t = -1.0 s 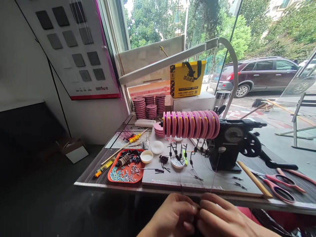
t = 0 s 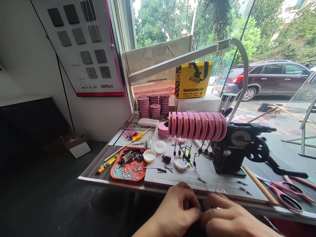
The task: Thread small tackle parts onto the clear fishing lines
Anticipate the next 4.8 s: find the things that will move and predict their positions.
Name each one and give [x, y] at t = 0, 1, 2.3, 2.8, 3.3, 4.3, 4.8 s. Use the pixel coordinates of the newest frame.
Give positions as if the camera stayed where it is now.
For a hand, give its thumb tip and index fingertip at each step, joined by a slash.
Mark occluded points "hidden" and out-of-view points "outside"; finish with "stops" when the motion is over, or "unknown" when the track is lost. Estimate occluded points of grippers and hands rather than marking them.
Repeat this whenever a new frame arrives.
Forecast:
thin clear fishing line: [201, 207] [200, 195] [197, 200] [196, 188] [197, 201] [200, 204] [192, 187]
left hand: [200, 216]/[201, 218] [198, 197]/[195, 204] [198, 205]/[196, 210] [191, 202]/[206, 204] [194, 210]/[194, 212] [195, 211]/[195, 211] [189, 199]/[200, 202]

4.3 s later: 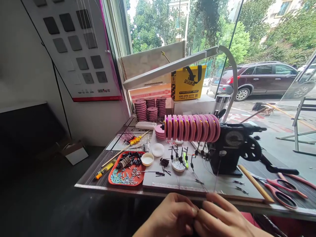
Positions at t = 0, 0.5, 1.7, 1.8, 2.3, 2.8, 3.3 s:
thin clear fishing line: [198, 207] [189, 190] [185, 194] [186, 194] [188, 190] [196, 210] [191, 202]
left hand: [194, 215]/[194, 214] [188, 202]/[198, 205] [184, 201]/[194, 205] [185, 202]/[194, 205] [188, 206]/[199, 211] [191, 218]/[194, 219] [195, 210]/[193, 215]
right hand: [203, 225]/[199, 231] [192, 187]/[194, 195] [191, 186]/[193, 195] [190, 185]/[193, 194] [190, 186]/[195, 196] [200, 230]/outside [193, 208]/[194, 218]

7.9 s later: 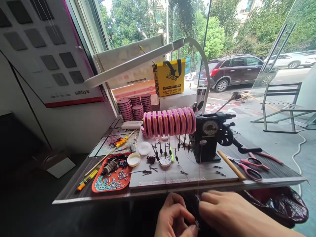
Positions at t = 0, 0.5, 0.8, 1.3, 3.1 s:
small metal swivel: [197, 224] [197, 224] [194, 223] [194, 224] [188, 217]
left hand: [200, 230]/[198, 227] [200, 229]/[198, 227] [197, 223]/[195, 225] outside/[195, 226] [194, 218]/[190, 221]
right hand: [211, 225]/[209, 231] [210, 222]/[207, 227] [199, 215]/[202, 227] [194, 213]/[196, 225] [205, 202]/[204, 212]

